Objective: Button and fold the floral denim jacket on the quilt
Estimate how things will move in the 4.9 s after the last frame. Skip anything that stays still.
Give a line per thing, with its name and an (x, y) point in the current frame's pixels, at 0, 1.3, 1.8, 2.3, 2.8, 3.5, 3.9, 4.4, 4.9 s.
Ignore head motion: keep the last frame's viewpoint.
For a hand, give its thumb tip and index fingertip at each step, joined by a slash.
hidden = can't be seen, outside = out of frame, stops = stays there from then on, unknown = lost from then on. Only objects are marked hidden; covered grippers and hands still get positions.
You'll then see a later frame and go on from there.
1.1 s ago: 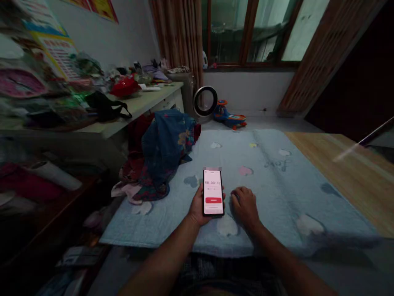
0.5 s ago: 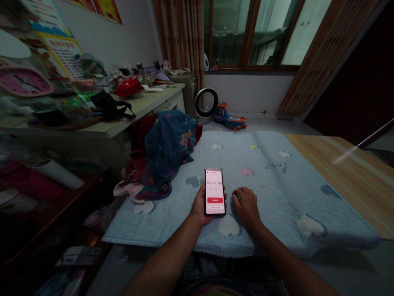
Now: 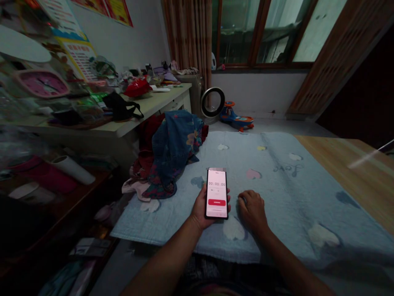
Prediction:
pink smartphone: (217, 193) (130, 214) (134, 205) (148, 209) (142, 212) (144, 197) (146, 203) (137, 212) hidden
floral denim jacket: (177, 148) (177, 148) (177, 148) (177, 148) (177, 148) (177, 148) (177, 148) (188, 153) (216, 160)
pale pink garment: (136, 189) (136, 189) (135, 177) (139, 181) (134, 179) (132, 171) (130, 178) stops
left hand: (208, 183)/(224, 185) (122, 207)/(135, 200) (137, 198)/(141, 193) (154, 214)/(146, 205) (147, 220)/(138, 210) (154, 200)/(144, 194) (154, 199)/(145, 194) (181, 177)/(179, 166) (189, 150)/(190, 135)
right hand: (241, 198)/(238, 198) (156, 181)/(154, 176) (159, 179)/(157, 174) (174, 181)/(166, 171) (160, 186)/(151, 183) (164, 179)/(155, 168) (174, 177)/(164, 165) (216, 170)/(212, 161) (246, 172)/(243, 174)

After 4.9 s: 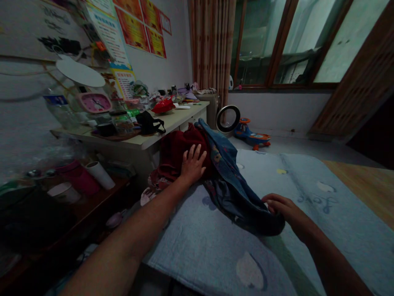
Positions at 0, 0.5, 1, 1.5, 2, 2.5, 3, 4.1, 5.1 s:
floral denim jacket: (234, 185) (228, 179) (252, 189) (283, 219) (274, 219) (274, 220) hidden (260, 207) (266, 210)
left hand: (204, 167)/(206, 153) (204, 170)/(209, 150) (192, 161)/(193, 148) (191, 160)/(191, 147) (222, 163)/(228, 156) (210, 160)/(212, 153) (218, 162)/(219, 159) (220, 207)/(223, 193) (230, 248)/(244, 248)
right hand: (267, 201)/(263, 202) (222, 174)/(228, 161) (288, 186)/(283, 183) (330, 216)/(325, 211) (234, 178)/(242, 158) (252, 163)/(248, 157) unknown

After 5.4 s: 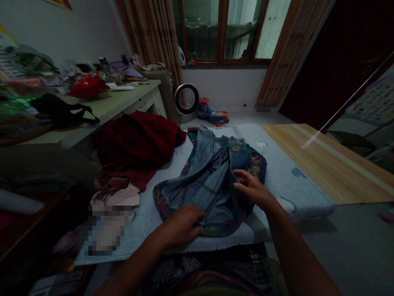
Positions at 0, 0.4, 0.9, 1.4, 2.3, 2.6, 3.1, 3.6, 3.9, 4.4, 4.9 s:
floral denim jacket: (212, 181) (216, 180) (222, 176) (219, 180) (197, 172) (196, 173) (204, 169) (209, 180) (208, 180) (229, 172) (233, 172)
left hand: (199, 228)/(206, 218) (182, 187)/(179, 176) (223, 203)/(213, 182) (223, 187)/(202, 167) (190, 195)/(195, 184) (192, 202)/(190, 174) (177, 179)/(184, 166) (171, 187)/(159, 183) (174, 185)/(162, 182) (197, 169)/(196, 151) (169, 155)/(174, 151)
right hand: (234, 184)/(232, 173) (226, 204)/(216, 191) (220, 190)/(208, 181) (232, 157)/(235, 142) (212, 151)/(201, 143) (209, 156)/(201, 155) (226, 156)/(224, 153) (214, 154)/(211, 155) (203, 160)/(197, 160) (242, 128)/(241, 132) (257, 147)/(257, 141)

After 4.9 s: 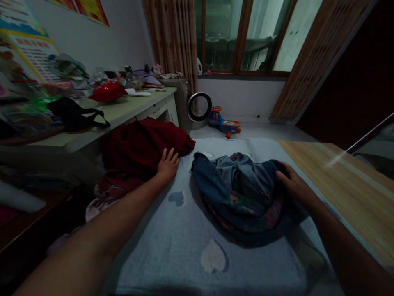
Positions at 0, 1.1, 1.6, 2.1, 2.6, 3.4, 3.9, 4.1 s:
floral denim jacket: (243, 196) hidden (239, 197) (241, 193) (220, 194) (227, 189) (215, 200) (212, 198)
left hand: (175, 166)/(180, 162) (177, 158)/(177, 154) (190, 179)/(190, 180) (219, 197)/(215, 176) (180, 183)/(179, 172) (198, 208)/(199, 203) (171, 239)/(199, 207) (219, 253)/(226, 223)

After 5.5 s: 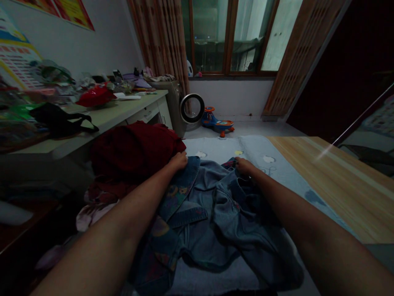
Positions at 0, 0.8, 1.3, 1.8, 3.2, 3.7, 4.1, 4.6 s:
floral denim jacket: (211, 218) (216, 203) (216, 207) (215, 202) (206, 198) (204, 197) (198, 200) (196, 196)
left hand: (187, 158)/(187, 156) (180, 149)/(181, 143) (193, 149)/(193, 145) (197, 155)/(194, 147) (246, 229)/(258, 221) (202, 202)/(207, 204) (241, 249)/(242, 220) (213, 206)/(218, 194)
right hand: (234, 167)/(233, 161) (250, 140)/(251, 139) (242, 156)/(245, 151) (233, 155)/(232, 148) (260, 190)/(249, 177) (284, 170)/(279, 165) (243, 159)/(241, 156) (225, 143)/(223, 136)

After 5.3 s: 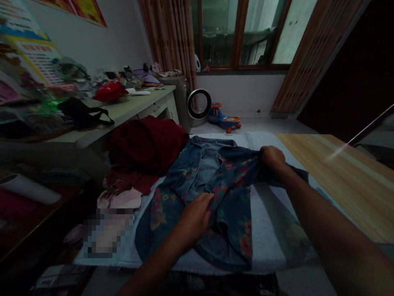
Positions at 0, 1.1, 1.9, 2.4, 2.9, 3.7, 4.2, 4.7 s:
floral denim jacket: (206, 196) (213, 194) stops
left hand: (207, 211)/(216, 196) (189, 227)/(192, 217) (157, 223)/(160, 229) (200, 214)/(202, 210) (194, 205)/(195, 204) (203, 195)/(206, 194) (205, 198)/(207, 196) (206, 197)/(207, 197)
right hand: (265, 153)/(261, 153) (265, 224)/(255, 222) (209, 235)/(204, 218) (211, 230)/(204, 220) (211, 202)/(208, 202) (211, 201)/(209, 199) (209, 197)/(210, 195) (208, 198)/(210, 196)

